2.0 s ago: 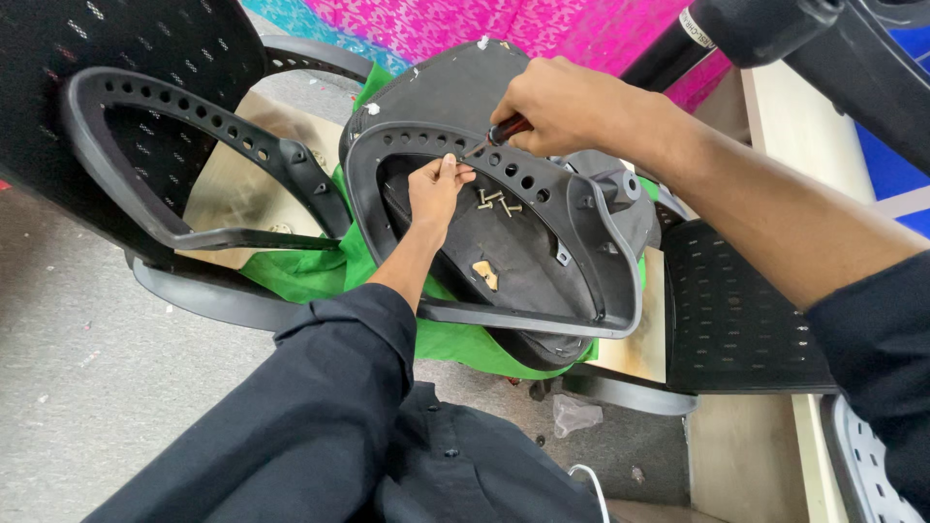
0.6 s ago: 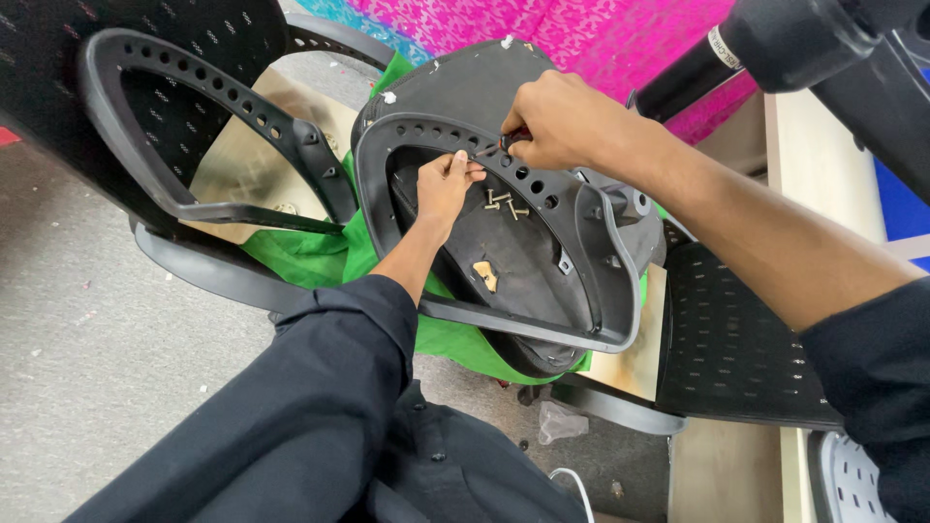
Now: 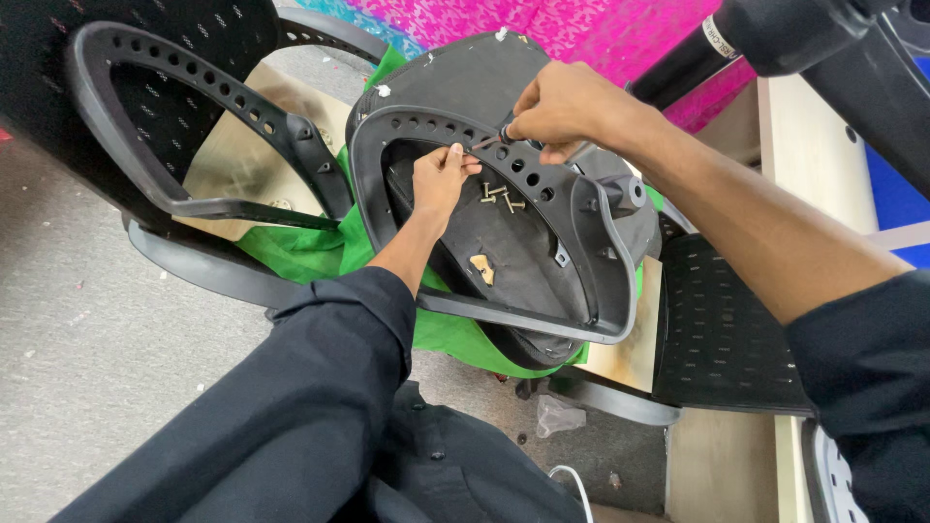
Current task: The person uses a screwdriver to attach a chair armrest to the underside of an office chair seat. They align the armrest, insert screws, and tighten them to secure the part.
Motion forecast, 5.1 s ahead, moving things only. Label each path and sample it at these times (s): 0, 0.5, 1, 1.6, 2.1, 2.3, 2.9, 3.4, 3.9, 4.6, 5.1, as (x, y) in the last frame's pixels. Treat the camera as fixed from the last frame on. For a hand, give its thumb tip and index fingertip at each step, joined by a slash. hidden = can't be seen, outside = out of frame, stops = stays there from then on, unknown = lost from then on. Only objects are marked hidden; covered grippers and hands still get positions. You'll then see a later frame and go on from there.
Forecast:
right hand: (524, 133)/(531, 123) (516, 142)/(498, 124) (518, 136)/(514, 127) (526, 133)/(511, 114) (518, 129)/(525, 131) (516, 137)/(528, 106) (517, 133)/(520, 124) (538, 134)/(511, 105) (520, 134)/(517, 119) (523, 138)/(509, 123) (520, 123)/(521, 126)

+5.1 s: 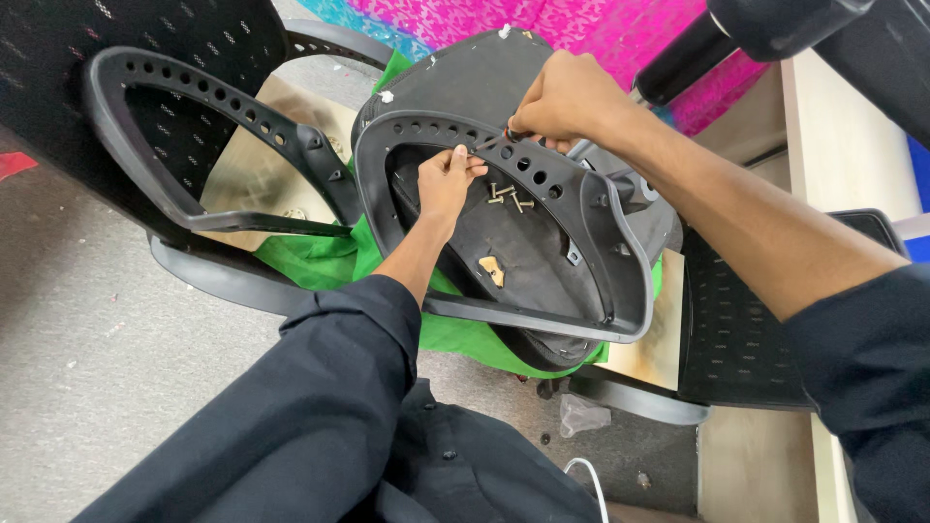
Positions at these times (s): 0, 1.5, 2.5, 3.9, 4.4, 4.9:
right hand: (521, 123)/(522, 125) (530, 132)/(498, 111) (512, 133)/(517, 128) (512, 126)/(514, 120) (523, 138)/(516, 131) (521, 135)/(515, 132)

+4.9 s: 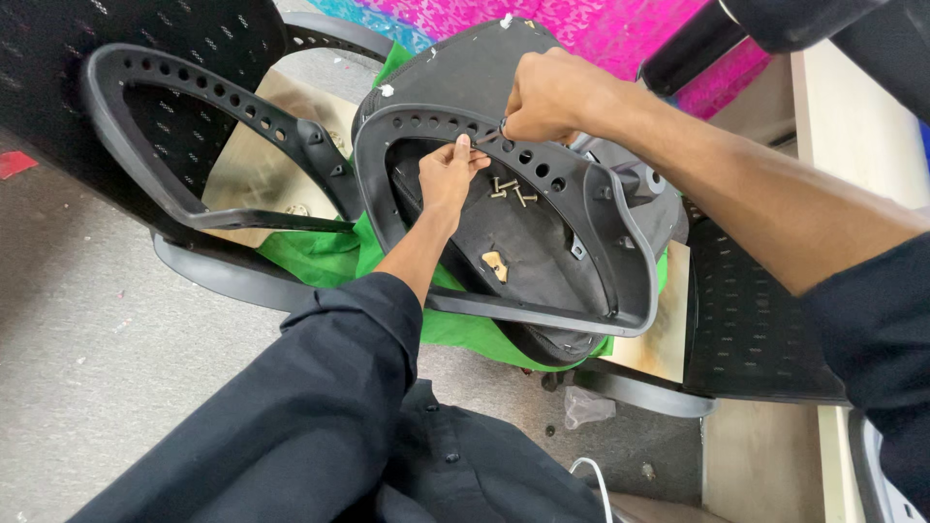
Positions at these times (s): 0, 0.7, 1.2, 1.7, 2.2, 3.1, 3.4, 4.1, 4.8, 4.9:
red and black screwdriver: (504, 128) (511, 127) (525, 149) (590, 266) (636, 300) (616, 427) (605, 487) (688, 512) (683, 420) (673, 415)
black plastic loop armrest: (504, 216) (503, 215) (502, 212) (496, 215) (496, 213) (515, 235) (573, 286) (661, 334) (677, 330) (664, 333)
left hand: (464, 138)/(479, 150) (464, 138)/(479, 149) (464, 137)/(479, 150) (462, 139)/(470, 152) (413, 234)/(372, 217) (418, 284)/(420, 265) (501, 296)/(505, 276) (668, 309)/(663, 322) (694, 358)/(663, 351) (693, 357)/(666, 351)
right hand: (524, 128)/(518, 126) (531, 130)/(514, 122) (537, 154)/(535, 151) (580, 283)/(597, 294) (627, 320)/(640, 309) (613, 401)/(599, 373) (616, 462)/(606, 430) (699, 483)/(680, 469) (698, 393)/(689, 394) (686, 387)/(679, 390)

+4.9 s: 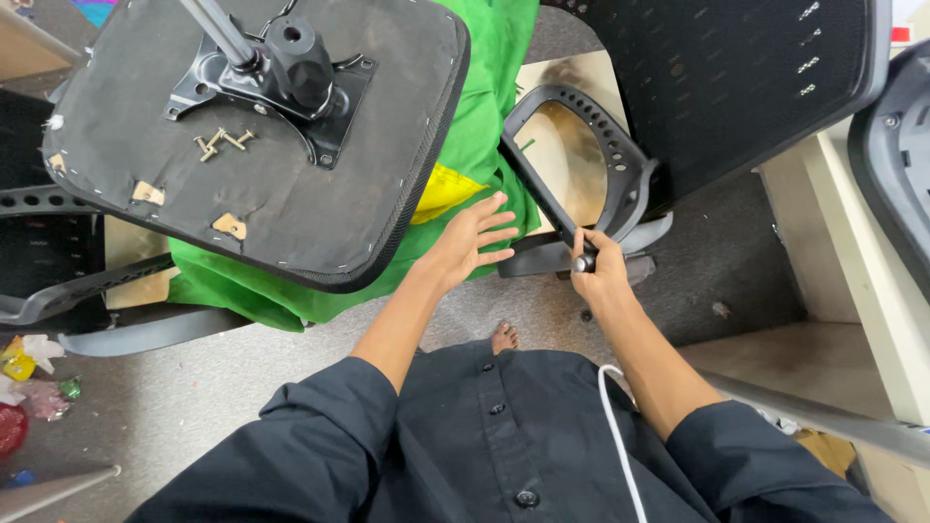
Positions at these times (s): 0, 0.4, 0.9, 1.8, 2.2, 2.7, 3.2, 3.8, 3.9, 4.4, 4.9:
red and black screwdriver: (586, 260) (573, 266) (535, 180) (344, 118) (356, 98) stops
black plastic loop armrest: (578, 167) (558, 157) (569, 148) stops
black metal seat mechanism with post: (276, 87) (276, 87) (276, 87) (154, 70) (178, 62) (181, 54) (184, 52) (182, 58) (182, 58) (179, 53) (190, 54)
left hand: (499, 196)/(505, 199) (480, 192)/(483, 195) (417, 171)/(437, 169) (285, 132)/(275, 142) (282, 124)/(281, 139) (273, 115)/(276, 124) (276, 115)/(275, 131) (275, 124)/(270, 139) (274, 123)/(269, 138) (273, 122)/(267, 139) (219, 93)/(176, 49)
right hand: (587, 222)/(584, 229) (579, 235)/(580, 242) (506, 181)/(512, 175) (317, 135)/(334, 128) (319, 112)/(346, 109) (331, 131)/(341, 112) (324, 122)/(339, 112) (326, 120)/(342, 109) (328, 122)/(344, 111) (329, 126)/(345, 111) (317, 110)/(337, 105)

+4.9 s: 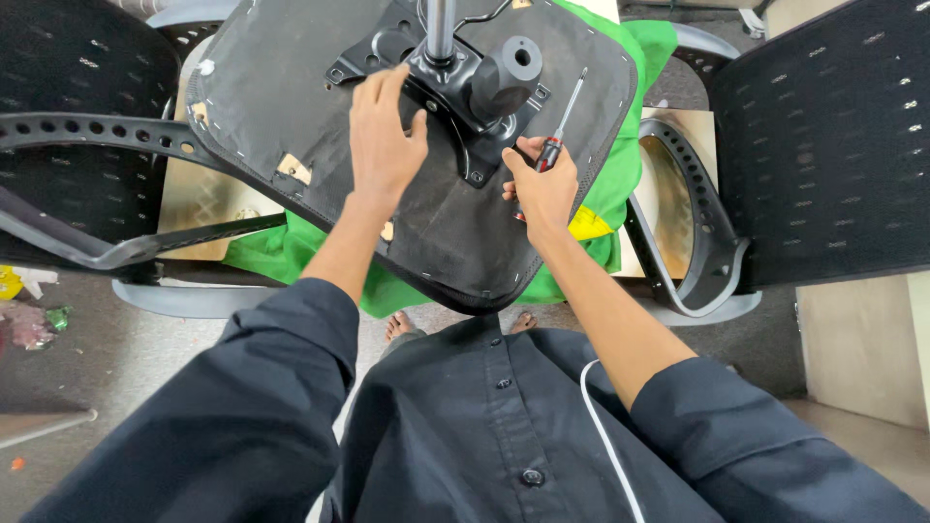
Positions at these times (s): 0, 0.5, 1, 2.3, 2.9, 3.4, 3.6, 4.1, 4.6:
red and black screwdriver: (551, 150) (544, 144) (547, 144) (513, 161) (504, 164) (507, 160) (509, 159) (536, 160) (543, 159)
silver screw: (393, 136) (393, 136) (393, 136) (393, 136) (393, 136) (393, 136) (393, 136) (393, 138) (468, 170)
left hand: (422, 115)/(405, 68) (422, 105)/(393, 54) (421, 108)/(388, 54) (412, 108)/(392, 72) (397, 97)/(391, 70) (357, 94)/(356, 75) (375, 129)/(372, 107) (393, 143)/(387, 131) (472, 168)/(471, 152)
right hand: (510, 152)/(527, 149) (508, 156)/(529, 149) (509, 156)/(529, 149) (488, 185)/(501, 166) (471, 188)/(489, 167) (476, 183)/(494, 165) (477, 182)/(495, 165) (499, 175)/(519, 161) (509, 171)/(529, 157)

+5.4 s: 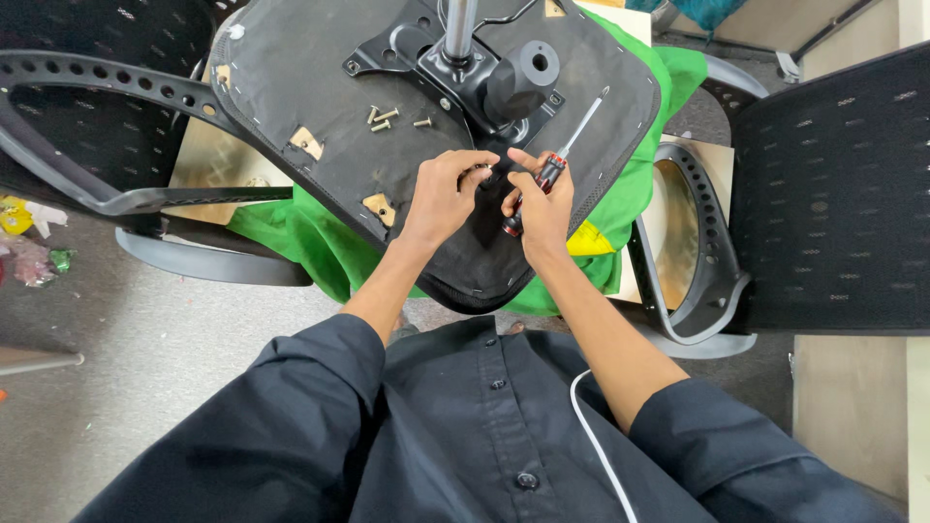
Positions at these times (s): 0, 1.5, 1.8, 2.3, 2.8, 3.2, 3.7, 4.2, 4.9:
left hand: (485, 168)/(493, 155) (493, 180)/(495, 148) (484, 176)/(497, 147) (492, 178)/(489, 130) stops
right hand: (516, 175)/(538, 164) (515, 166)/(533, 153) (515, 167)/(531, 154) (515, 166)/(531, 152) (514, 166)/(532, 153) (514, 166)/(531, 153) (514, 167)/(532, 154) (514, 168)/(533, 155) (545, 172)/(567, 150)

